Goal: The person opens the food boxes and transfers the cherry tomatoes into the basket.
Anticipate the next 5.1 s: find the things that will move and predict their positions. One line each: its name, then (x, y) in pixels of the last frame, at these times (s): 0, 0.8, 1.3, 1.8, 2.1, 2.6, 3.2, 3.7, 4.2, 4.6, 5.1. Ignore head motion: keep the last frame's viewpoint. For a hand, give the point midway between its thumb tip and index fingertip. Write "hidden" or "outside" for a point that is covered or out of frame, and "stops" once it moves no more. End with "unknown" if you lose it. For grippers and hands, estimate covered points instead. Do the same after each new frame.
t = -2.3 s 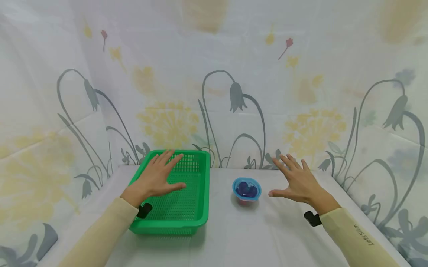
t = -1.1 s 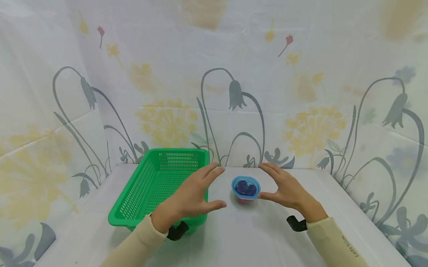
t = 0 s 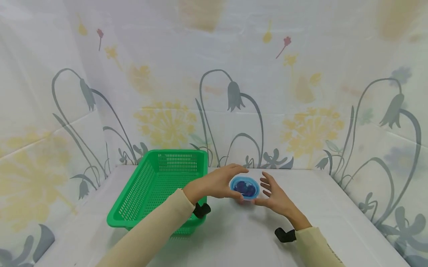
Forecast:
right hand: (258, 185) (256, 190) (252, 191) (250, 188) (248, 187) (247, 186) (247, 187) stops

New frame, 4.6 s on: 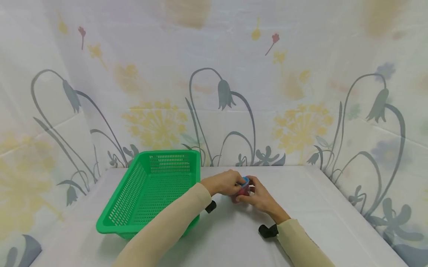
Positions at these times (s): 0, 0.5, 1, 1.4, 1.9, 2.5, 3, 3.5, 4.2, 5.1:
blue plastic lid: (243, 183) (242, 182) (243, 182) (244, 184) (247, 185) (244, 177) (238, 176) (233, 175) (238, 165) (247, 155)
small clear food box: (243, 192) (243, 191) (243, 192) (246, 193) (247, 194) (246, 195) (247, 196) (248, 196) (251, 197) (252, 198)
left hand: (242, 189) (243, 188) (245, 187) (247, 188) (249, 188) (247, 177) (242, 171) (235, 167) (236, 161) (241, 157)
right hand: (242, 187) (242, 187) (243, 187) (245, 187) (247, 190) (250, 191) (251, 191) (251, 192) (254, 193) (255, 194)

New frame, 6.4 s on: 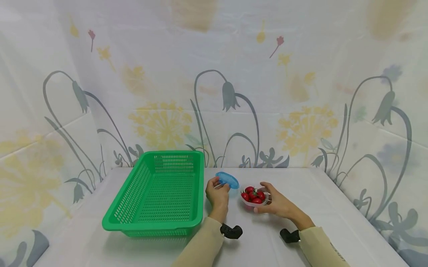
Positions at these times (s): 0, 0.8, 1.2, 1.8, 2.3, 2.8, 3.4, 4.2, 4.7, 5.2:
left hand: (226, 181) (227, 187) (227, 190) (229, 187) (235, 184) (243, 182) (254, 177) (260, 179) (252, 188) (253, 194)

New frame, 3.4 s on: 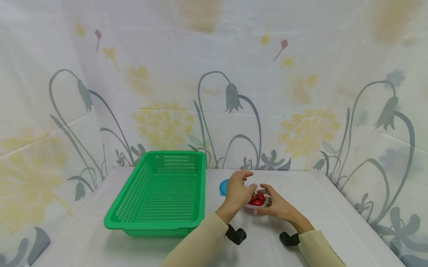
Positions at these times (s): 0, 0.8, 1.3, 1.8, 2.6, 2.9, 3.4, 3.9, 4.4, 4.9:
red cherry tomato: hidden hidden hidden hidden hidden hidden hidden (253, 195) (250, 188) (232, 178)
left hand: (256, 178) (262, 181) (253, 190) (254, 195) (253, 199) (253, 200) (254, 199) (254, 198) (253, 189) (236, 178)

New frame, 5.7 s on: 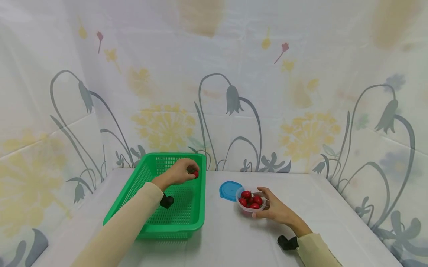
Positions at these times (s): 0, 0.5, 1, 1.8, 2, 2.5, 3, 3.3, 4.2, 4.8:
red cherry tomato: (195, 174) (191, 179) (191, 184) stops
left hand: (200, 174) (195, 178) (195, 182) (196, 180) (199, 177) (211, 172) (231, 175) (240, 179) (253, 196) (252, 197)

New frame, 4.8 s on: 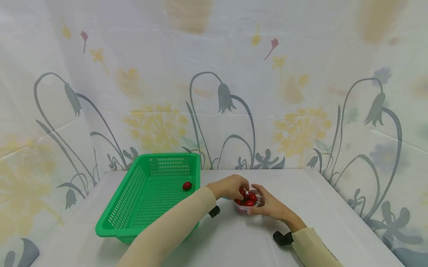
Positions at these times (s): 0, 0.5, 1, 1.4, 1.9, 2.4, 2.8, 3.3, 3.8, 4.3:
red cherry tomato: (243, 193) (244, 193) (246, 193) (246, 193) (245, 188) (234, 178) (215, 172) (193, 171) (184, 179) (184, 184)
left hand: (247, 194) (248, 196) (249, 197) (249, 196) (249, 189) (238, 179) (219, 171) (198, 171) (188, 179) (191, 187)

